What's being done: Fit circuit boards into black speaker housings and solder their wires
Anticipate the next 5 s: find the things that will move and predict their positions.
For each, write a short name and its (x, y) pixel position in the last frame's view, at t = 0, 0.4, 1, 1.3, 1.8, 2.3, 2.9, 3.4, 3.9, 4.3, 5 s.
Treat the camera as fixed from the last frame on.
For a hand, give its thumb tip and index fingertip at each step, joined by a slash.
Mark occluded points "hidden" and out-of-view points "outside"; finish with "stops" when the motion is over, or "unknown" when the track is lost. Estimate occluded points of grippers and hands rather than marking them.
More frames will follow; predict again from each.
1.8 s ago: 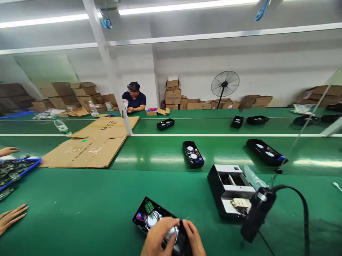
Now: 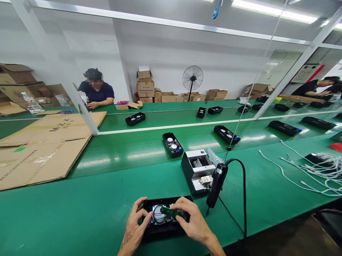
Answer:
black speaker housing: (166, 216) (168, 221) (168, 222) (168, 217) (168, 215) (170, 215) (168, 212) (165, 206) (165, 204) stops
small green circuit board: (170, 212) (171, 237) (169, 243) (164, 221) hidden hidden hidden hidden hidden hidden hidden
left hand: (150, 211)/(149, 221) (150, 221)/(147, 230) (149, 226)/(146, 234) (151, 211)/(149, 214) (148, 231)/(155, 224) (151, 230)/(163, 224) (154, 229)/(160, 224) (158, 210)/(150, 201) (160, 211)/(151, 200) (160, 211)/(151, 199) (161, 212)/(151, 204)
right hand: (179, 218)/(170, 210) (179, 233)/(175, 241) (178, 239)/(174, 245) (174, 223)/(167, 226) (172, 226)/(162, 229) (169, 236)/(161, 231) (169, 234)/(160, 229) (163, 209)/(158, 200) (160, 213)/(159, 200) (158, 213)/(158, 200) (159, 212)/(160, 203)

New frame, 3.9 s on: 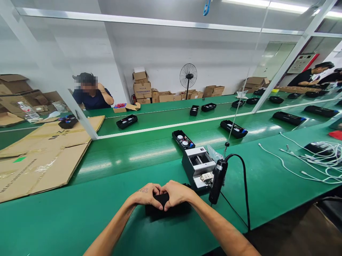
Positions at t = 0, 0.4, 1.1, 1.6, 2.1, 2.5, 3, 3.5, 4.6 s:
black speaker housing: (168, 203) (169, 202) (170, 202) (173, 210) (172, 218) (172, 208) (174, 207) (171, 205) (170, 210)
small green circuit board: hidden hidden hidden hidden (172, 229) (173, 216) (175, 215) hidden (173, 218)
black corded electric screwdriver: (217, 181) (217, 181) (217, 181) (217, 181) (223, 189) (238, 173) (217, 195) (185, 203) (218, 195)
left hand: (163, 212)/(154, 201) (164, 211)/(153, 200) (164, 213)/(154, 205) (163, 232)/(161, 226) (167, 234)/(163, 234) (170, 223)/(165, 224) (172, 224)/(168, 223) (172, 221)/(174, 215) (168, 228)/(163, 226)
right hand: (163, 213)/(162, 200) (161, 213)/(161, 201) (163, 212)/(163, 203) (184, 196)/(181, 187) (211, 181)/(214, 180) (223, 165)/(228, 165) (198, 196)/(201, 190) (169, 206)/(172, 200) (194, 190)/(198, 183)

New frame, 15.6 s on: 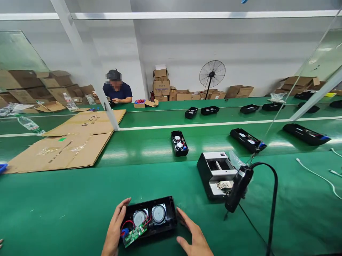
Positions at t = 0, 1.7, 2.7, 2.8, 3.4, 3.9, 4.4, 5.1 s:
black speaker housing: (149, 221) (176, 220) (179, 215) (179, 211) (174, 205) (174, 204) (177, 217) (182, 211)
small green circuit board: (135, 234) (172, 229) hidden hidden hidden hidden (178, 228) (183, 221)
black corded electric screwdriver: (238, 189) (238, 189) (238, 189) (238, 189) (238, 189) (238, 189) (240, 185) (278, 194)
left hand: (121, 204)/(129, 200) (160, 237)/(159, 224) (166, 232)/(171, 227) (167, 233)/(169, 223) (166, 216)/(160, 210) (168, 216)/(161, 209) (167, 232)/(164, 231) (174, 222)/(171, 225)
right hand: (181, 239)/(177, 210) (177, 227)/(172, 232) (173, 233)/(166, 230) (172, 228)/(165, 223) (170, 217)/(166, 204) (168, 213)/(164, 204) (229, 189)/(237, 184) (247, 179)/(254, 181)

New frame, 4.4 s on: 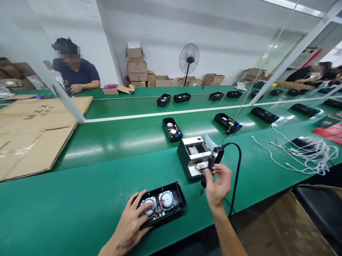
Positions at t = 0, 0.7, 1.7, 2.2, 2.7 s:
black speaker housing: (159, 205) (163, 199) stops
small green circuit board: (160, 215) (164, 207) stops
black corded electric screwdriver: (212, 165) (239, 167) (208, 192) (222, 189) (236, 186)
left hand: (149, 221)/(146, 221) (156, 210)/(153, 214) (161, 213)/(155, 213) stops
right hand: (204, 171)/(210, 165) (217, 159)/(223, 160) (187, 190)/(191, 181) unknown

